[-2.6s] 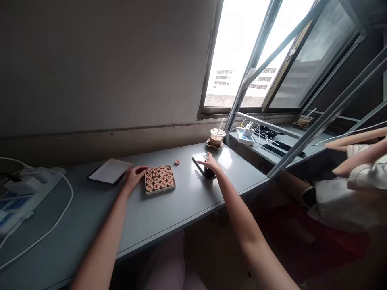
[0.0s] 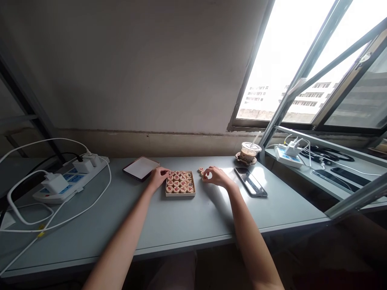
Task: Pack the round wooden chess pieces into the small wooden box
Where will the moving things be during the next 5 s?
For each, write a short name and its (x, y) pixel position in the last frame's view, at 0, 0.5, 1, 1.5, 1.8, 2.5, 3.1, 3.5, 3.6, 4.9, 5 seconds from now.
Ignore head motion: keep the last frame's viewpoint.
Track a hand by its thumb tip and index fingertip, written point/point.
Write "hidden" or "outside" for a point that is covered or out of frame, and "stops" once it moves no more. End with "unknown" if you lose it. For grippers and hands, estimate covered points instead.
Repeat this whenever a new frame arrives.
round wooden chess piece: (205, 177) (215, 177) (226, 176) (226, 176) (226, 176) (226, 176) (226, 176) hidden hidden hidden hidden
round wooden chess piece: hidden (190, 186) (209, 181) (215, 181) (219, 181) (227, 181) stops
round wooden chess piece: hidden hidden hidden hidden hidden hidden hidden (199, 171) (208, 171) hidden hidden
right hand: (205, 179)/(204, 177) (189, 192)/(188, 188) (206, 183)/(207, 182) (196, 171)/(196, 160) (209, 171)/(201, 166) (183, 176)/(181, 172) (194, 173)/(189, 167) (200, 174)/(200, 170) (208, 173)/(208, 169) (185, 186)/(181, 183) (186, 186)/(181, 183)

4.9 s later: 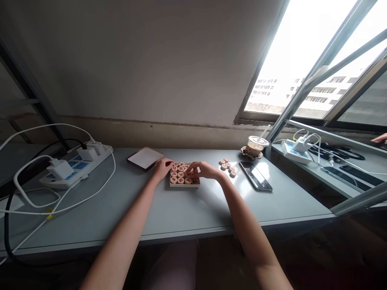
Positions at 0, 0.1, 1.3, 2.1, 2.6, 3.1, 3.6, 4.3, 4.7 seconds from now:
round wooden chess piece: hidden hidden (217, 174) (224, 168) hidden hidden hidden hidden hidden
round wooden chess piece: hidden hidden hidden (191, 161) (219, 161) (219, 161) (219, 161) (219, 161) hidden
round wooden chess piece: hidden hidden hidden hidden hidden hidden hidden (184, 175) (220, 165)
right hand: (190, 178)/(185, 174) (191, 177)/(186, 174) (217, 176)/(216, 173) (192, 162)/(191, 160) (188, 173)/(183, 167) (188, 168)/(188, 166) (208, 160)/(204, 158) (186, 178)/(183, 173) (220, 166)/(219, 162)

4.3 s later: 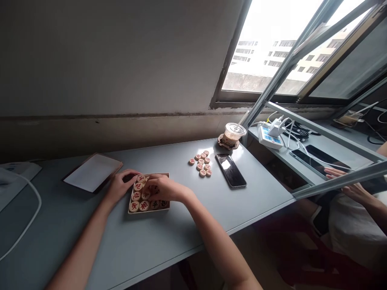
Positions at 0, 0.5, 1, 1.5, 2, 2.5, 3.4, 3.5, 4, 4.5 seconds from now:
round wooden chess piece: (146, 193) (193, 166) hidden hidden hidden hidden hidden hidden hidden hidden
round wooden chess piece: hidden hidden (140, 206) (166, 182) hidden hidden hidden hidden hidden hidden
round wooden chess piece: hidden hidden hidden hidden hidden (154, 169) (184, 164) (184, 164) hidden hidden
left hand: (141, 175)/(141, 176) (135, 176)/(138, 176) stops
right hand: (149, 198)/(143, 192) (193, 169)/(192, 162) (144, 209)/(136, 204) (165, 185)/(162, 182) (151, 181)/(143, 172) (157, 167)/(159, 165) (136, 189)/(132, 184) (139, 185)/(138, 180) (191, 165)/(188, 161) (135, 209)/(130, 203)

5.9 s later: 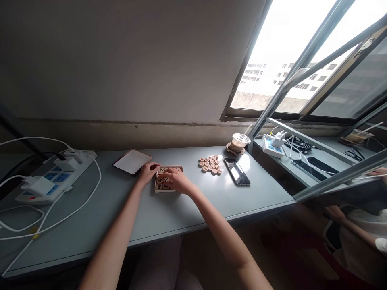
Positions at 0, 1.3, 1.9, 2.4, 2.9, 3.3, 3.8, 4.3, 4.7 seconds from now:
round wooden chess piece: (160, 176) (200, 167) hidden hidden hidden hidden hidden hidden hidden
right hand: (165, 182)/(160, 178) (200, 167)/(197, 169) (203, 167)/(199, 168) (203, 167)/(199, 169) (203, 167)/(199, 168) (203, 167)/(199, 168) (181, 169)/(178, 168) (176, 166)/(174, 165) (176, 166)/(173, 165)

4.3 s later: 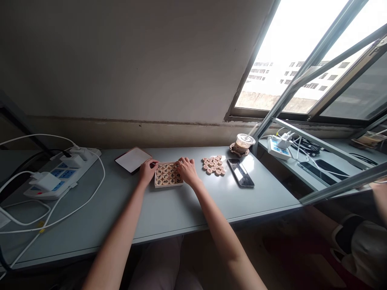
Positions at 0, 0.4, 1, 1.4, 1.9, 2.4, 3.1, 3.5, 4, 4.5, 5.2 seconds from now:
small square wooden box: (169, 175) (169, 175) (169, 175) (169, 176) (169, 175) (168, 175) (178, 178) (174, 183) (174, 180) stops
round wooden chess piece: hidden hidden (178, 165) (183, 161) (190, 164) hidden hidden hidden hidden hidden hidden
left hand: (157, 164)/(159, 164) (157, 164)/(159, 164) (157, 164)/(159, 164) (157, 164)/(160, 164) (157, 164)/(160, 164) (158, 164)/(160, 164) (138, 160)/(143, 162) (166, 171)/(162, 176) (174, 163)/(175, 167) (175, 164)/(175, 166) (168, 167)/(169, 164)
right hand: (179, 166)/(176, 165) (178, 166)/(176, 165) (179, 166)/(176, 165) (184, 159)/(182, 159) (190, 163)/(189, 163) (196, 162)/(192, 160) (203, 157)/(197, 161) (182, 169)/(181, 169) (181, 172)/(178, 170) (183, 171)/(183, 172) (196, 165)/(191, 164)

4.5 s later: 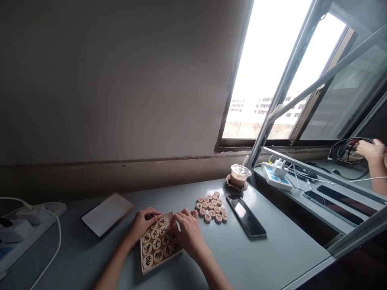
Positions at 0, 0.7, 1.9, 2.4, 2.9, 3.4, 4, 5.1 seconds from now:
small square wooden box: (160, 243) (159, 239) (154, 233) (152, 231) (151, 230) (152, 231) (152, 234) (149, 236)
round wooden chess piece: hidden hidden (164, 238) (164, 238) (161, 239) (182, 227) hidden hidden
left hand: (162, 215)/(162, 217) (153, 222)/(154, 216) (148, 213)/(146, 215) (146, 214)/(144, 215) (147, 213)/(145, 214) (147, 213)/(146, 214) (147, 215)/(148, 214) (144, 219)/(147, 215)
right hand: (172, 225)/(172, 228) (189, 213)/(183, 212) (181, 215)/(181, 216) (187, 215)/(184, 214) (162, 238)/(163, 235) (181, 221)/(181, 221) (168, 221)/(161, 215) (160, 227)/(153, 224)

